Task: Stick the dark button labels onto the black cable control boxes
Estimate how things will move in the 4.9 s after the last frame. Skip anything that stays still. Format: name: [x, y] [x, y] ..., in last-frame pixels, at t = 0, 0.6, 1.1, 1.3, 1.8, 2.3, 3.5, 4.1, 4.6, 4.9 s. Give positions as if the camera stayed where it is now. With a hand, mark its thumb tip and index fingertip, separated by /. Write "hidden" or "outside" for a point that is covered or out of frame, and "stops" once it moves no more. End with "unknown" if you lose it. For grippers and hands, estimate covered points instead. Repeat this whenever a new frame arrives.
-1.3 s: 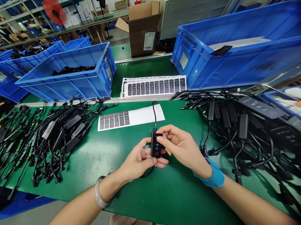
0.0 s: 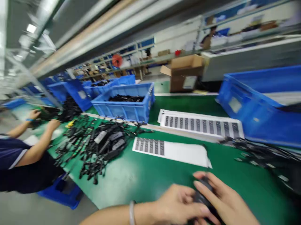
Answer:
black cable control box: [203, 197] hidden hidden hidden hidden hidden [271, 180] stops
black cable control box: hidden hidden hidden hidden [92, 143] [150, 134] [201, 191] stops
dark button label: [203, 198] hidden hidden hidden hidden hidden [272, 180] stops
dark button label: [162, 148] [162, 148] [160, 149] [165, 145] hidden hidden [203, 195] [202, 196] stops
left hand: [210, 211]/[211, 211] [201, 199]/[201, 191] [152, 165]/[152, 152] [145, 161]/[147, 148] [108, 149]/[107, 147] [153, 139]/[151, 132] [214, 216]/[208, 189] stops

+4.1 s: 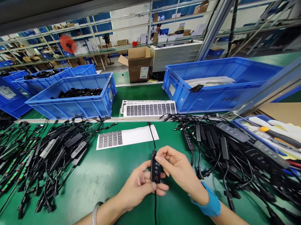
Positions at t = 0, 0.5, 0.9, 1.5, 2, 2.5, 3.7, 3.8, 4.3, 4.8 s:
black cable control box: [155, 167] [155, 168] [155, 168] [154, 166] [152, 168] hidden hidden hidden [201, 147] [201, 147]
black cable control box: hidden hidden hidden hidden hidden hidden hidden [123, 140] [153, 166] [153, 166]
dark button label: [119, 137] [119, 137] [119, 137] [119, 137] [119, 137] [119, 137] [161, 146] [162, 148] [155, 168] [155, 168]
white label backing sheet: [127, 136] [127, 136] [127, 136] [127, 136] [127, 136] [142, 146] [141, 142] stops
left hand: [162, 183]/[160, 163] [162, 182]/[160, 162] [162, 182]/[160, 161] [165, 186]/[162, 176] [156, 168]/[160, 174] [120, 160]/[124, 148] unknown
right hand: [156, 155]/[158, 159] [155, 156]/[157, 160] [155, 156]/[157, 159] [147, 172]/[147, 156] [153, 159]/[149, 147] [145, 138]/[141, 136] [168, 147]/[167, 144] [168, 147]/[168, 145] [154, 157]/[153, 157] [153, 158]/[152, 157]

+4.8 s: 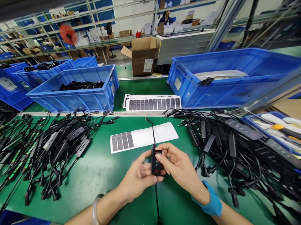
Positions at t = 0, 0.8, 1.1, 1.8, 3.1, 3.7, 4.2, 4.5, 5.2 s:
black cable control box: hidden hidden hidden hidden hidden hidden [118, 130] [155, 156] [157, 159]
dark button label: [130, 139] [130, 139] [130, 139] [130, 139] [130, 139] [156, 143] [164, 144] [164, 152] [159, 161]
left hand: [164, 180]/[155, 152] [163, 177]/[156, 151] [163, 174]/[156, 151] [168, 180]/[163, 160] [160, 176]/[152, 149] [89, 152]/[89, 148] [120, 133]/[121, 130] [164, 173]/[159, 152] [168, 179]/[160, 154]
right hand: [156, 154]/[156, 152] [156, 153]/[155, 152] [156, 155]/[154, 152] [151, 168]/[153, 142] [137, 135]/[134, 133] [162, 141]/[163, 137] [169, 141]/[170, 139] [165, 145]/[166, 142] [158, 153]/[159, 151]

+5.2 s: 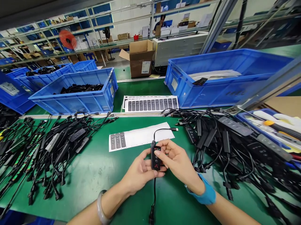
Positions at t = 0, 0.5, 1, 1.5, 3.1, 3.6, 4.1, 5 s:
black cable control box: [155, 157] [155, 157] [156, 158] [156, 156] [218, 126] stops
dark button label: [123, 140] [123, 140] [123, 140] [123, 140] [123, 140] [123, 140] [123, 140] [158, 143]
left hand: [165, 173]/[158, 152] [164, 170]/[158, 151] [164, 171]/[157, 153] [168, 175]/[165, 168] unknown
right hand: [155, 150]/[156, 149] [154, 151]/[156, 149] [155, 152]/[155, 149] [149, 162]/[149, 146] [149, 146]/[143, 138] [133, 147]/[128, 140] [123, 136]/[121, 137] [167, 144]/[167, 141]

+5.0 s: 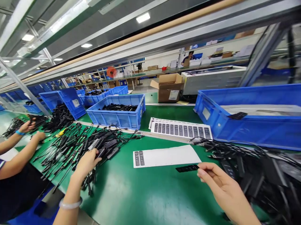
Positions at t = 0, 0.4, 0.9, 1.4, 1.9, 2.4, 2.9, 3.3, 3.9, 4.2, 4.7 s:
black cable control box: [99, 154] [146, 143] [182, 184] [183, 187] [184, 186] [184, 187] [185, 188] [185, 187] [181, 187] [184, 184] hidden
dark button label: [187, 168] [196, 166] [189, 182] [186, 186] [186, 186] [186, 187] [186, 188] [185, 188] [181, 186] [184, 184] hidden
left hand: [100, 156]/[98, 155] [147, 146]/[146, 144] [193, 204]/[187, 182] [193, 204]/[190, 184] [193, 202]/[190, 184] [193, 201]/[191, 184] [194, 199]/[191, 185] [195, 199]/[190, 186] [186, 183]/[190, 192] [189, 184]/[193, 191] [150, 173]/[155, 165]
right hand: [198, 170]/[198, 169] [207, 166]/[207, 167] [191, 172]/[193, 175] [186, 175]/[188, 178] [185, 176]/[188, 178] [186, 176]/[187, 178] [185, 176]/[186, 178] [184, 179]/[187, 169] [183, 175]/[177, 166] [189, 172]/[183, 161] [180, 154]/[175, 148]

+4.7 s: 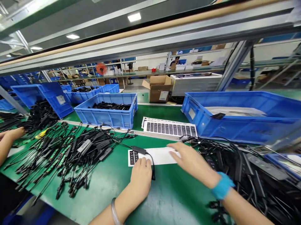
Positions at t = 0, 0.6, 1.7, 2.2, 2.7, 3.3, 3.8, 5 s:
black cable control box: [139, 150] [139, 150] [142, 136] [152, 130] [172, 170] [180, 183] [181, 184] [182, 186]
dark button label: [136, 156] hidden [166, 156] [197, 163] [191, 176] [185, 184] stops
white label backing sheet: [156, 156] [162, 154] stops
left hand: [144, 172]/[149, 164] [139, 162]/[140, 158] [142, 138]/[141, 136] [154, 136]/[154, 129] [176, 173]/[177, 171] [195, 203]/[188, 181] stops
right hand: [173, 152]/[169, 146] [142, 155]/[141, 150] [171, 154]/[171, 154] [206, 162]/[204, 161] [196, 165]/[194, 170] [184, 173]/[186, 175] [183, 172]/[186, 175] [181, 174]/[183, 175]

